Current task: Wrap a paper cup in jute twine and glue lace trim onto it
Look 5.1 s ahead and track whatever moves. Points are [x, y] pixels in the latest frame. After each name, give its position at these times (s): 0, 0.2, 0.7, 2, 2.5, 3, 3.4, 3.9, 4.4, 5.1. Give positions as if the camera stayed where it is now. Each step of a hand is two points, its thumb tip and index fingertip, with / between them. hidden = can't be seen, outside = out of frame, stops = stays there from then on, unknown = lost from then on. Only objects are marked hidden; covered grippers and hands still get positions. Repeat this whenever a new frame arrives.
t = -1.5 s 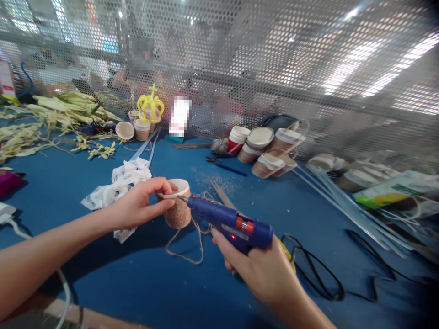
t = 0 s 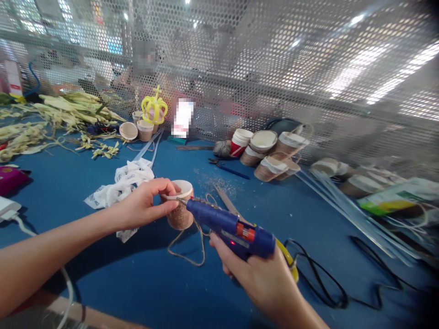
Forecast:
twine-wrapped paper cup: [180, 208] [181, 209] [181, 207] [175, 215] [173, 214] [179, 223] [181, 232] [183, 245] [182, 242] [180, 241]
blue hot glue gun: [233, 231] [230, 228] [239, 220] [249, 191] [257, 196] stops
jute twine strand: [196, 250] [196, 250] [196, 250] [196, 250] [198, 234] [209, 230] [210, 230] [210, 232] [211, 240] [206, 234]
left hand: [176, 201]/[170, 202] [176, 202]/[171, 203] [176, 200]/[170, 203] [172, 205]/[168, 205] [173, 207]/[170, 211] [177, 210]/[172, 214] [178, 218]/[172, 220] [184, 228]/[172, 227] [176, 222]/[174, 216] [185, 227]/[179, 231]
right hand: [213, 234]/[213, 240] [213, 231]/[213, 239] [220, 226]/[223, 237] [242, 187]/[245, 192] [199, 207]/[201, 218] [209, 203]/[211, 213] [207, 205]/[212, 215] [203, 211]/[209, 221] [205, 216]/[212, 223] [197, 221]/[199, 231]

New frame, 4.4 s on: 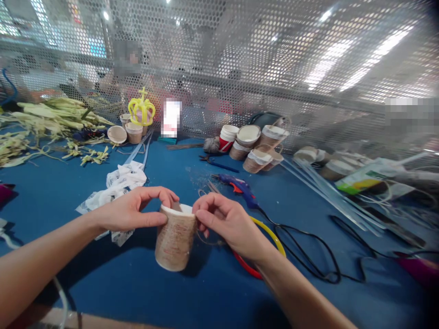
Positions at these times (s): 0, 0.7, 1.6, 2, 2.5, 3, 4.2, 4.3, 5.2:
twine-wrapped paper cup: [175, 239] [173, 238] [177, 219] [176, 220] [174, 219] [179, 209] stops
blue hot glue gun: [239, 186] [239, 186] [239, 186] [239, 186] [240, 187] [240, 203] [227, 221] stops
jute twine strand: [202, 233] [198, 229] [201, 224] stops
left hand: [168, 220]/[167, 214] [177, 224]/[172, 228] [172, 208]/[171, 215] [170, 213]/[167, 220] [169, 208]/[165, 214] [171, 205]/[168, 211] [169, 200]/[168, 205] stops
right hand: [195, 211]/[203, 217] [188, 217]/[191, 226] [217, 197]/[206, 196] [249, 170]/[250, 181] [236, 190]/[237, 187] [224, 215]/[218, 223] [215, 222]/[211, 231] [214, 226]/[210, 232] [214, 227]/[210, 232]

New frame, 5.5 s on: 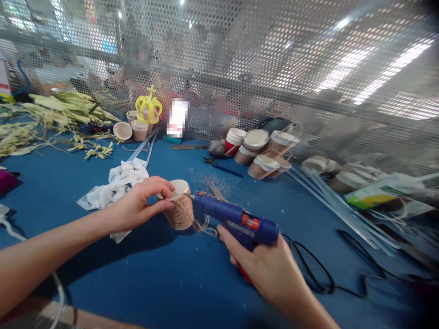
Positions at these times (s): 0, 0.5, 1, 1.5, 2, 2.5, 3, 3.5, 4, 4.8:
blue hot glue gun: [238, 221] [237, 224] [235, 223] [240, 217] [239, 220] [240, 219] [241, 210] [238, 218] [230, 224] [238, 216]
right hand: [222, 226]/[219, 227] [217, 226]/[211, 225] [217, 226]/[212, 225] [221, 223]/[219, 229] [219, 224]/[218, 235] [219, 224]/[218, 229] [225, 221]/[221, 230] [218, 223]/[218, 231] [213, 231]/[208, 229] [219, 222]/[221, 232]

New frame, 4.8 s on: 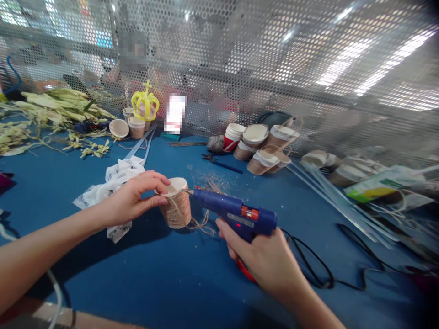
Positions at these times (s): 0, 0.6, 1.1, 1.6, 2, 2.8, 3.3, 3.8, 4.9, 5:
twine-wrapped paper cup: [176, 206] [176, 205] [176, 205] [174, 208] [172, 207] [180, 225] [178, 230] [177, 231] [170, 232] [169, 231]
blue hot glue gun: [237, 214] [234, 203] [248, 179] [240, 183] [241, 189] stops
left hand: [166, 196]/[164, 202] [167, 197]/[163, 202] [166, 197]/[163, 201] [167, 199]/[164, 202] [168, 203]/[166, 207] [171, 216]/[169, 219] [171, 220]/[166, 226] [169, 220]/[165, 224] [176, 219]/[167, 221] [175, 217]/[167, 225]
right hand: [218, 219]/[220, 229] [218, 212]/[222, 227] [235, 187]/[237, 193] [235, 183]/[242, 192] [181, 225]/[187, 218] [205, 209]/[204, 220] [203, 210]/[203, 220] [200, 204]/[200, 210] [191, 209]/[194, 220] [192, 209]/[195, 220]

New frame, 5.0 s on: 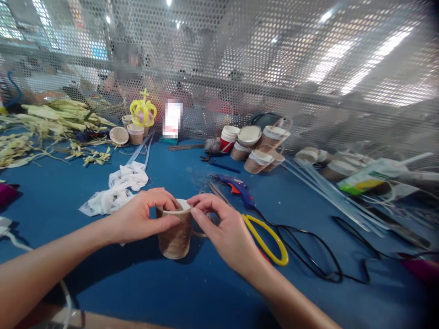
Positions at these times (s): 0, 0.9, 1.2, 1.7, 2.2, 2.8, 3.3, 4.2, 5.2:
twine-wrapped paper cup: [174, 231] [178, 242] [175, 243] [175, 205] [175, 198] [174, 199] [173, 198] [179, 209] [180, 209]
blue hot glue gun: [238, 187] [238, 187] [238, 187] [238, 187] [238, 187] [236, 185] [247, 193] [230, 221] [232, 221]
jute twine strand: [199, 226] [204, 213] [205, 220] [194, 214] [181, 239] [205, 244] stops
left hand: [179, 218]/[172, 225] [178, 227]/[176, 225] [179, 221]/[176, 233] [170, 197]/[169, 204] [171, 202]/[169, 210] [170, 205]/[168, 210] [170, 202]/[166, 204] [175, 203]/[173, 207] [175, 204]/[173, 208]
right hand: [194, 209]/[198, 219] [198, 218]/[202, 227] [192, 222]/[197, 233] [198, 216]/[199, 225] [190, 304]/[179, 288] [235, 189]/[236, 185] [225, 202]/[228, 216] [211, 223]/[207, 223] [212, 222]/[207, 219]

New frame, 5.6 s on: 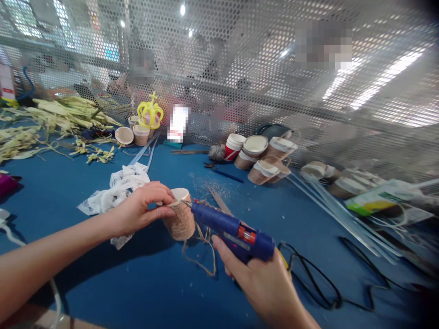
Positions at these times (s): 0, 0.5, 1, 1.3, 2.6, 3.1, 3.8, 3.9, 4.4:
blue hot glue gun: [235, 234] [233, 236] [239, 226] [236, 229] [241, 226] stops
right hand: [213, 231]/[208, 228] [211, 235]/[206, 232] [221, 227]/[215, 223] [220, 227]/[213, 223] [222, 227]/[215, 226] [220, 230]/[217, 228] unknown

